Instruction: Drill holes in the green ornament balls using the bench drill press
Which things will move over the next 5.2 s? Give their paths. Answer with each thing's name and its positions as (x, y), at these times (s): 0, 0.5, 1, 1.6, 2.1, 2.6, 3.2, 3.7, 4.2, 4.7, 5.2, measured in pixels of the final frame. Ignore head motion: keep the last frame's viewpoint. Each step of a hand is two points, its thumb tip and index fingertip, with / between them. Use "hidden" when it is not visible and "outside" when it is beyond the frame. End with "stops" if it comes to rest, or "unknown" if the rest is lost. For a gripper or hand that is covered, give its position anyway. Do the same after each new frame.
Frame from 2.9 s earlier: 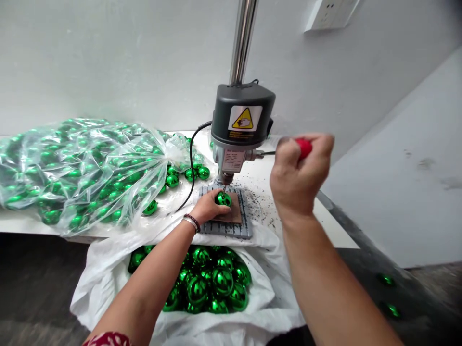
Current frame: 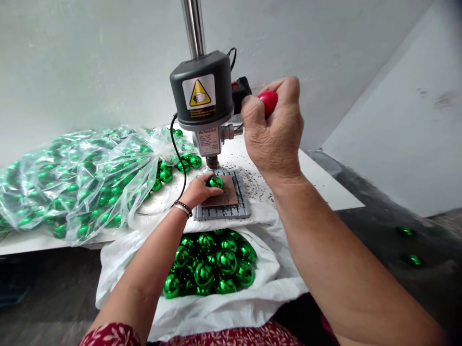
drill press lever with red knob: (267, 103) (268, 99) (265, 98) (269, 119) (266, 140) (262, 157) (268, 100) (269, 102) stops
green ornament ball: (215, 184) (214, 184) (216, 186) (216, 185) (214, 186) (213, 186) (189, 236) hidden hidden hidden hidden
green ornament ball: hidden hidden hidden hidden hidden hidden hidden hidden (171, 192) (191, 187) (209, 185)
left hand: (222, 192)/(215, 175) (219, 187)/(218, 181) (219, 192)/(215, 178) (224, 193)/(219, 179) (223, 193)/(220, 180) (224, 193)/(218, 179) (198, 233)/(204, 210) unknown
right hand: (247, 96)/(261, 101) (246, 96)/(266, 98) (244, 96)/(256, 92) (251, 114)/(263, 117) (252, 133)/(259, 135) (249, 153)/(255, 153) (255, 98)/(265, 101) (251, 101)/(257, 103) (248, 102)/(260, 103) stops

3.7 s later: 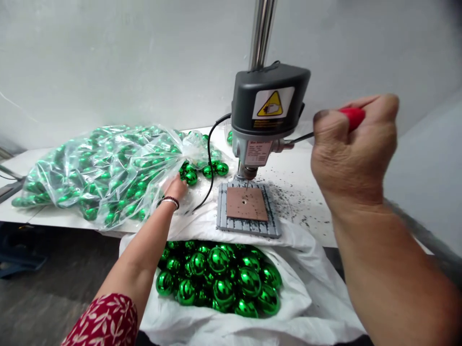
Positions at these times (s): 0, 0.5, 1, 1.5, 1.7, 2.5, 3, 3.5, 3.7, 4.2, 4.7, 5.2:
drill press lever with red knob: (351, 118) (350, 120) (347, 120) (348, 121) (347, 121) (347, 136) (341, 159) (325, 181) (323, 184) (349, 130) (345, 133) (344, 135)
green ornament ball: hidden (199, 195) (221, 194) (239, 194) (241, 194) (245, 195) (247, 197) (246, 196) (247, 195) (230, 212) hidden hidden
right hand: (326, 114)/(332, 117) (323, 115)/(338, 117) (319, 116)/(336, 119) (323, 112)/(340, 118) (323, 112)/(341, 118) (322, 129)/(337, 133) (321, 152)/(329, 154) (307, 174)/(314, 174) (308, 173)/(315, 173) (317, 126)/(336, 129) (317, 131)/(332, 130) (316, 134)/(325, 130)

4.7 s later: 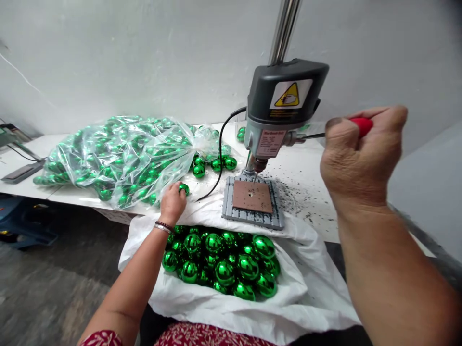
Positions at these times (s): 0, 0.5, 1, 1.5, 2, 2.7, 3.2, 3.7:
drill press lever with red knob: (360, 126) (359, 127) (358, 128) (357, 128) (358, 127) (361, 128) (360, 137) (347, 159)
green ornament ball: (183, 189) (191, 191) (217, 180) (246, 181) (251, 184) (254, 187) stops
left hand: (187, 190)/(187, 183) (197, 193)/(193, 186) (218, 175)/(215, 175) (254, 182)/(244, 173) (257, 190)/(251, 178) (261, 197)/(254, 180) stops
right hand: (333, 124)/(348, 123) (332, 126)/(341, 122) (332, 121)/(346, 123) (339, 120)/(346, 123) (341, 117)/(342, 121) (340, 119)/(348, 123) (337, 128)/(348, 132) (332, 148)/(338, 150)

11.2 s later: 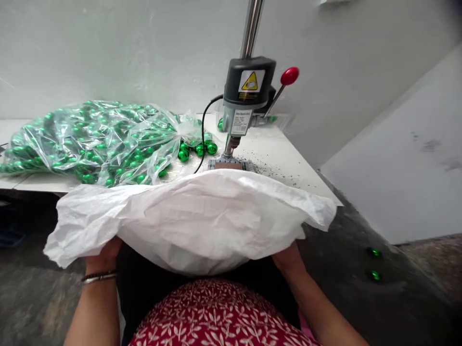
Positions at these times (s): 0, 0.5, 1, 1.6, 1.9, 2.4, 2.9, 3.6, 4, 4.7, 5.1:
green ornament ball: (183, 155) (183, 155) (183, 155) (183, 155) (183, 155) (183, 151) (196, 160) (224, 166) (226, 165) (225, 164) (229, 165)
white sack of green balls: hidden (205, 244) (209, 240) (220, 238) (220, 231) (214, 212) stops

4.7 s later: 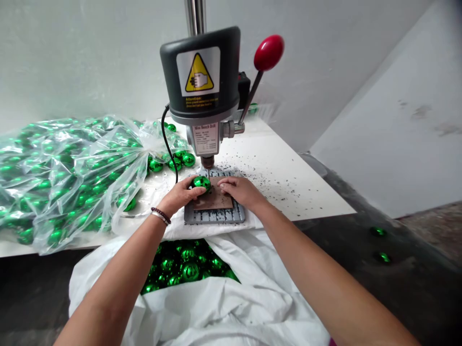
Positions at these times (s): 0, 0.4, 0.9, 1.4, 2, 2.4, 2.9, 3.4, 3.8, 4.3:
drill press lever with red knob: (269, 53) (269, 53) (269, 53) (269, 53) (261, 60) (269, 81) (280, 107) (280, 131) (278, 143) (279, 139)
green ornament ball: (201, 185) (207, 185) (210, 187) stops
left hand: (206, 189)/(205, 180) (210, 194)/(209, 181) (215, 193)/(209, 177) stops
right hand: (221, 185)/(216, 186) (215, 181)/(209, 179) (221, 185)/(212, 181) (257, 155)/(253, 160) outside/(252, 65) unknown

